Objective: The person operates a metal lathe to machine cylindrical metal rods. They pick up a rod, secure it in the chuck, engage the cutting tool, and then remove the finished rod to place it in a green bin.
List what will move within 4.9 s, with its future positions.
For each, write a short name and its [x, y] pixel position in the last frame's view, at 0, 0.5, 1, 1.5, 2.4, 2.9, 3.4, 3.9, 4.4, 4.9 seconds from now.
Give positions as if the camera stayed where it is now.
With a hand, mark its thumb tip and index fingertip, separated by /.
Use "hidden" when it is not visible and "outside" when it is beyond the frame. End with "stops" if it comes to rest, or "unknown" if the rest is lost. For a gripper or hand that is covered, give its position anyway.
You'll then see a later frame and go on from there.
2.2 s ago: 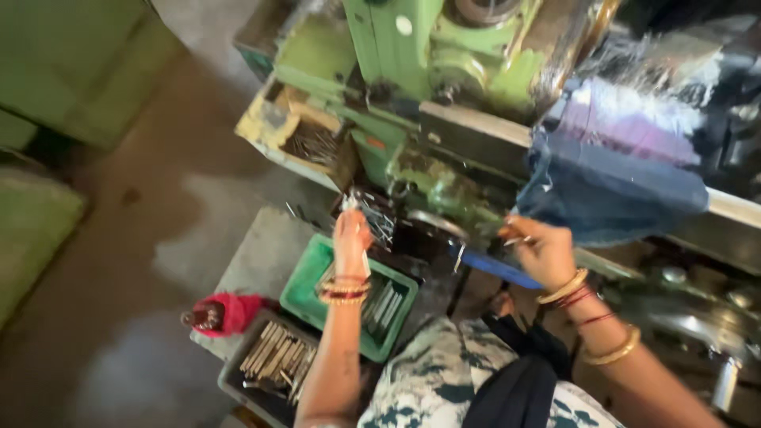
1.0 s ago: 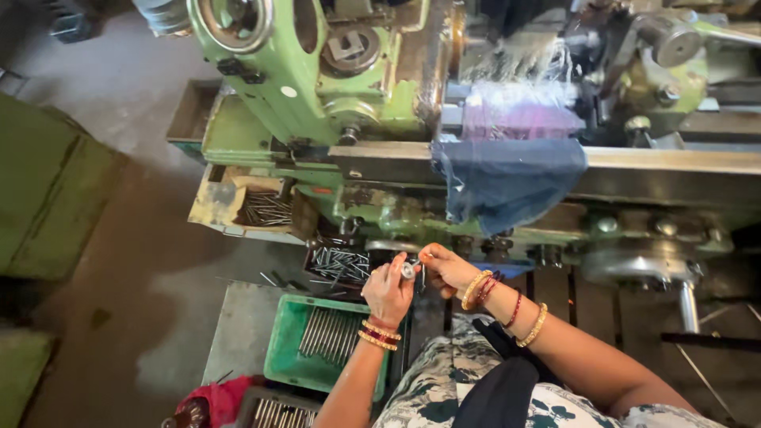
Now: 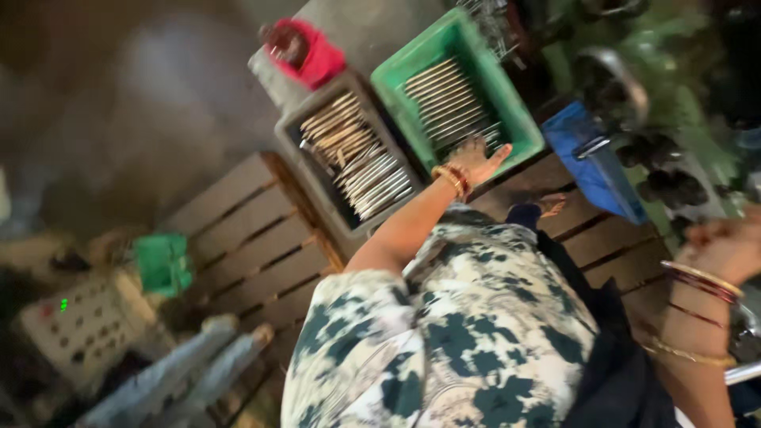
steel rod: hidden hidden [313, 134] [489, 28] [615, 122] [633, 147] outside outside outside outside
metal lathe dog clamp: hidden hidden hidden hidden [721, 120] [695, 115] [735, 161] outside outside outside
left hand: [508, 147]/[493, 142] [332, 139]/[314, 137] [319, 126]/[315, 126] [491, 9]/outside [670, 95]/[696, 78] [715, 121]/[727, 105] outside outside outside outside

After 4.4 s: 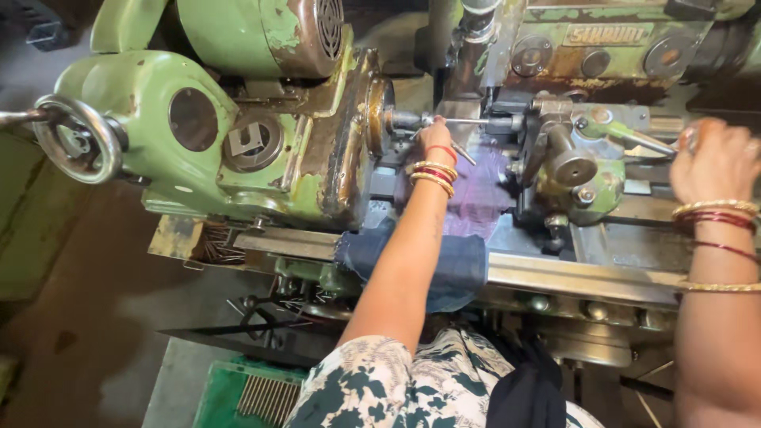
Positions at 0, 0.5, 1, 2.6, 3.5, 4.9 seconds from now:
steel rod: [459, 121] [468, 123] [472, 131] [483, 155] [248, 348] [335, 344]
steel rod: [457, 149] [467, 131] [472, 144] [461, 137] hidden hidden
metal lathe dog clamp: [424, 120] hidden hidden hidden [243, 348] [330, 350]
tailstock lever with black knob: [642, 139] [641, 156] [649, 150] [629, 170] stops
feed handwheel with steel handle: [591, 345] [591, 345] [591, 345] [591, 345] [585, 354] [557, 349]
left hand: [441, 103]/[446, 117] [441, 97]/[445, 100] [453, 102]/[456, 108] [489, 158]/[480, 155] [253, 346]/[237, 347] [349, 334]/[338, 318]
right hand: [690, 145]/[697, 143] [675, 176]/[681, 180] [705, 158]/[703, 166] [754, 352]/outside [531, 353]/[556, 365] [360, 322]/[359, 328]

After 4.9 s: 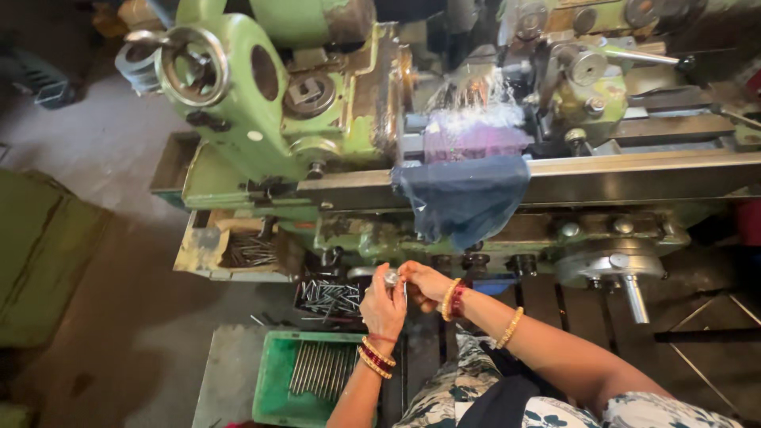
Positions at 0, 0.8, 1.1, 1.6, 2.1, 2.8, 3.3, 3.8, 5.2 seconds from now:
steel rod: [389, 283] [401, 301] [372, 373] hidden hidden hidden hidden hidden hidden
steel rod: hidden hidden hidden hidden outside [407, 280] [405, 271] [369, 298] [347, 331]
metal lathe dog clamp: [390, 278] [401, 291] hidden hidden hidden [419, 263] [410, 264] [405, 310] [347, 329]
hex key: [404, 289] hidden hidden hidden hidden hidden [427, 259] hidden hidden
left hand: [399, 278]/[385, 265] [411, 295]/[393, 286] [398, 347]/[381, 351] outside outside [412, 282]/[399, 260] [414, 268]/[408, 260] [413, 300]/[399, 307] [362, 310]/[347, 332]
right hand: [404, 273]/[404, 278] [418, 287]/[417, 287] [508, 250]/[507, 252] [546, 262]/[546, 264] [540, 257]/[542, 257] [435, 266]/[434, 277] [431, 255]/[431, 260] [420, 297]/[431, 319] [520, 246]/[515, 254]

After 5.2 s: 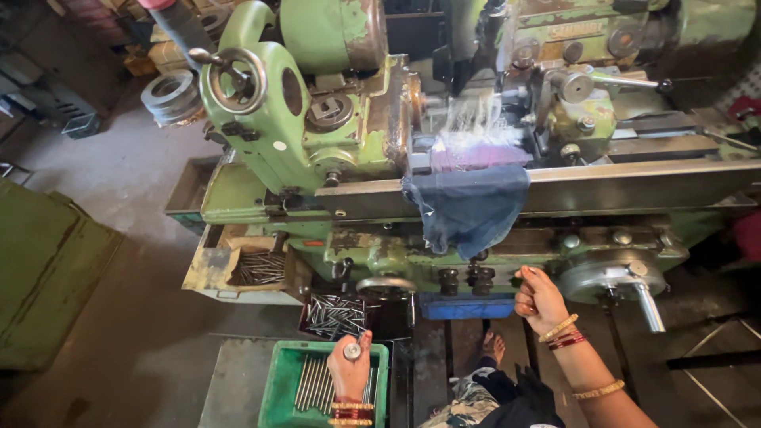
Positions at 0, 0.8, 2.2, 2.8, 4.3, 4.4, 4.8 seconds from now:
steel rod: hidden [478, 97] [481, 120] [474, 121] [469, 149] [466, 146] [453, 130]
steel rod: [352, 353] [432, 297] [468, 121] [468, 124] [467, 114] stops
metal lathe dog clamp: hidden [450, 103] [450, 103] [450, 103] hidden hidden [448, 137]
metal lathe dog clamp: [352, 351] [434, 295] [455, 112] [458, 111] [443, 117] stops
tailstock lever with black knob: [625, 81] [625, 81] [613, 109] [613, 111] [615, 102] stops
left hand: [368, 332]/[351, 355] [455, 287]/[433, 299] [460, 107]/[464, 109] [461, 105]/[467, 112] [462, 114]/[466, 122] [486, 120]/[482, 128] [467, 134]/[454, 122]
right hand: [527, 268]/[523, 277] [490, 269]/[488, 275] [654, 127]/[656, 123] [648, 120]/[651, 120] unknown

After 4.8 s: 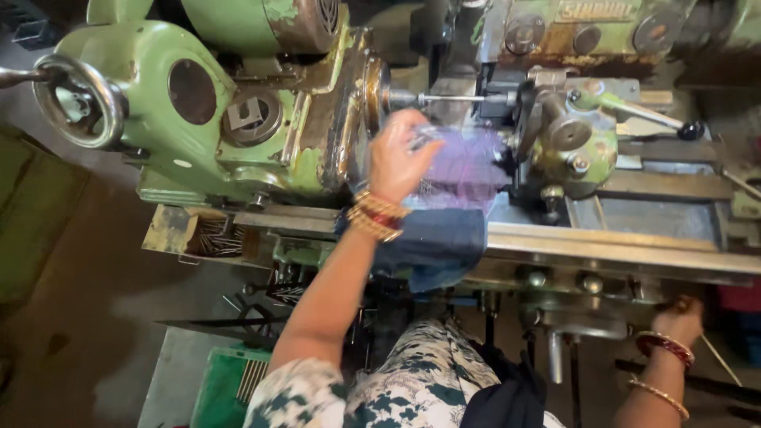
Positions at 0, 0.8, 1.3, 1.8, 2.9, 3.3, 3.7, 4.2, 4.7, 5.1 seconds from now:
steel rod: [421, 139] [346, 342] [363, 338] [321, 396] hidden hidden hidden hidden hidden hidden
steel rod: hidden hidden hidden hidden [368, 323] [353, 325] [315, 333] [306, 319] [287, 337] [277, 356]
metal lathe dog clamp: [416, 143] [372, 326] [384, 319] hidden [380, 303] [359, 318] [348, 336] [309, 318] [288, 334] [277, 354]
left hand: [440, 143]/[426, 125] [376, 330]/[369, 315] [382, 337]/[375, 332] [299, 412]/[302, 407] [371, 331]/[364, 303] [362, 325]/[357, 313] [358, 342]/[342, 346] [322, 309]/[309, 316] [304, 320]/[291, 339] [295, 337]/[282, 356]
right hand: [681, 291]/[685, 286] [387, 314]/[387, 325] [411, 301]/[413, 303] [514, 289]/[516, 292] [397, 311]/[394, 323] [378, 316]/[376, 314] [371, 326]/[374, 350] [443, 277]/[434, 286] [485, 291]/[477, 300] [473, 301]/[467, 310]

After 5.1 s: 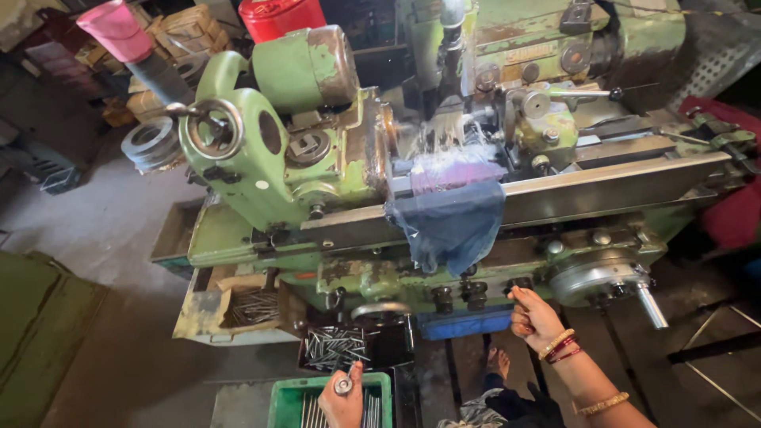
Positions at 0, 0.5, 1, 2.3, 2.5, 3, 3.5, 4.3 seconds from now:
steel rod: [342, 386] [338, 393] [338, 394] [416, 194] [445, 159] [454, 150] stops
metal lathe dog clamp: [342, 385] [338, 392] [338, 393] [417, 192] [426, 133] [439, 145] [437, 140] [435, 137]
tailstock lever with black knob: [580, 93] [580, 93] [580, 93] [580, 93] [580, 93] [582, 109] stops
left hand: [357, 362]/[347, 388] [351, 369]/[342, 397] [351, 370]/[343, 398] [440, 175]/[430, 186] [442, 120]/[446, 120] [446, 129]/[449, 132] [443, 127]/[446, 133] [441, 122]/[444, 125]
right hand: [517, 287]/[514, 297] [503, 285]/[502, 296] [511, 291]/[509, 302] [530, 161]/[529, 158] [604, 86]/[605, 79] [620, 132]/[620, 125] [624, 131]/[623, 124] [623, 126]/[623, 119]

